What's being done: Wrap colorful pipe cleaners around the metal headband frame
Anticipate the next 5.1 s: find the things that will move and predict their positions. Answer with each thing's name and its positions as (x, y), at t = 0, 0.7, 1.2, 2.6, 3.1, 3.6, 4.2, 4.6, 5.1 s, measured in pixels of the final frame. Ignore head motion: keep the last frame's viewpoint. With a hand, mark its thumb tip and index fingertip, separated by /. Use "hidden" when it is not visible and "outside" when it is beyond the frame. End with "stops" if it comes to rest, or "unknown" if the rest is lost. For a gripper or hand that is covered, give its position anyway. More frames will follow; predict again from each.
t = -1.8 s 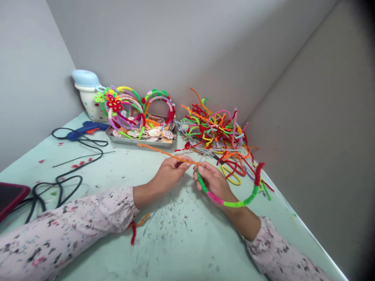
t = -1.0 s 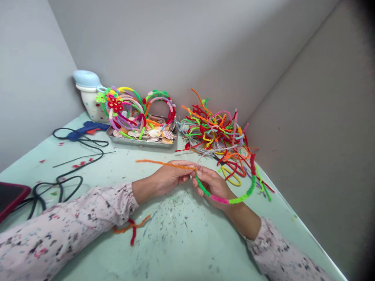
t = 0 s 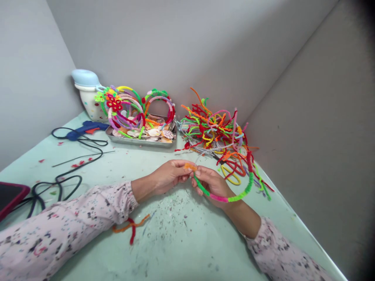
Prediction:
metal headband partly wrapped in red, green and pink: (217, 197) (213, 198) (212, 197) (204, 200) (201, 204) (202, 203) (199, 206) (197, 199) (202, 194)
long orange pipe cleaner: (190, 166) (228, 168) (223, 165) (191, 179) (185, 184) (185, 179) (213, 153) stops
left hand: (195, 172)/(196, 170) (195, 166)/(195, 169) (195, 166)/(195, 168) (193, 166)/(192, 168) (190, 167)/(190, 170) (192, 167)/(190, 171) (187, 171)/(187, 174) (188, 162)/(190, 166) (186, 166)/(188, 167)

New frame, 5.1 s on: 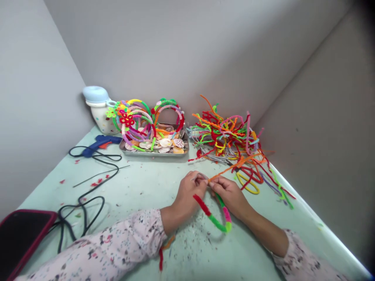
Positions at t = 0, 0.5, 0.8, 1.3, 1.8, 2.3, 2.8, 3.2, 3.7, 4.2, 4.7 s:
metal headband partly wrapped in red, green and pink: (226, 213) (228, 217) (229, 218) (218, 211) (224, 214) (229, 207) (228, 209) (227, 211) stops
long orange pipe cleaner: (231, 168) (227, 167) (229, 167) (226, 163) (224, 165) (218, 182) (205, 182) (211, 177) (201, 157) (195, 161) (197, 161)
left hand: (205, 182)/(207, 183) (207, 184)/(207, 185) (208, 183)/(208, 185) (205, 176)/(204, 177) (206, 179)/(207, 179) (208, 173)/(207, 173) (208, 179)/(206, 181) (208, 180)/(205, 182) (206, 180)/(204, 183) (205, 181)/(202, 185) (205, 179)/(203, 182)
right hand: (211, 183)/(211, 190) (212, 187)/(212, 192) (212, 186)/(212, 192) (210, 180)/(208, 187) (210, 180)/(211, 186) (215, 177)/(213, 181) (213, 180)/(212, 184) stops

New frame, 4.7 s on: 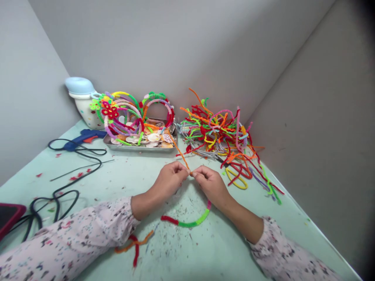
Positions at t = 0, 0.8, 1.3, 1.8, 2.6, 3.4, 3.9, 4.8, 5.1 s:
long orange pipe cleaner: (180, 153) (184, 150) (182, 153) (177, 157) (178, 158) (179, 159) (198, 170) stops
left hand: (188, 171)/(186, 174) (187, 172)/(194, 170) (188, 172)/(195, 170) (188, 171)/(194, 172) (189, 170)/(195, 171) (192, 171)/(197, 172) (194, 171)/(196, 172) (195, 170)/(194, 178) (195, 169)/(194, 178)
right hand: (194, 174)/(194, 179) (195, 172)/(195, 178) (196, 172)/(196, 177) (197, 172)/(197, 178) (198, 171)/(197, 177) (201, 171)/(201, 178) (203, 171)/(202, 177) stops

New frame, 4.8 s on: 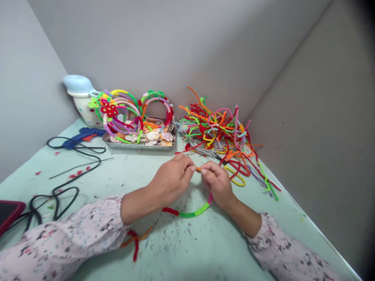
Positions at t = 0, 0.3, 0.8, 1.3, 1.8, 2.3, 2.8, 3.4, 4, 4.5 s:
long orange pipe cleaner: (197, 169) (198, 170) (183, 190) (181, 188) (179, 179) (179, 186) (178, 190) (180, 171) (187, 155) (188, 151)
left hand: (194, 167)/(193, 175) (193, 167)/(192, 175) (194, 168)/(192, 175) (190, 164)/(190, 172) (166, 143)/(171, 144) (189, 169)/(190, 166) (188, 169)/(188, 170) (190, 171)/(186, 172) (188, 171)/(185, 171) (186, 169)/(186, 170)
right hand: (202, 169)/(202, 176) (202, 170)/(202, 177) (201, 170)/(200, 175) (198, 167)/(199, 174) (200, 165)/(198, 170) (196, 169)/(195, 174) (195, 170)/(194, 176) stops

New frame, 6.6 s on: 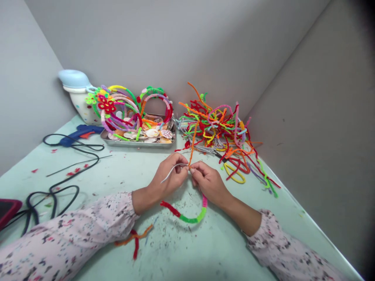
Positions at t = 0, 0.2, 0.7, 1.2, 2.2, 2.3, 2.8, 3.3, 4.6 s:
long orange pipe cleaner: (193, 146) (193, 146) (192, 145) (189, 146) (182, 151) (181, 152) (180, 153) (193, 164) (191, 166)

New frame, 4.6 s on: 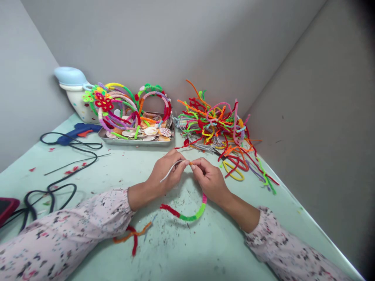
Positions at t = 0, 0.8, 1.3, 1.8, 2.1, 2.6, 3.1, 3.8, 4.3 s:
metal headband partly wrapped in red, green and pink: (204, 199) (204, 200) (204, 200) (207, 191) (208, 191) (215, 191) (213, 190) (212, 191) (209, 191)
long orange pipe cleaner: (190, 163) (187, 167) (186, 168) (174, 176) (176, 178) (189, 178) (196, 169) (197, 168) (202, 161)
left hand: (188, 161)/(185, 167) (186, 161)/(183, 170) (185, 163)/(183, 171) (185, 161)/(189, 161) (187, 162)/(191, 164) (189, 163)/(192, 161) (190, 163)/(190, 162) stops

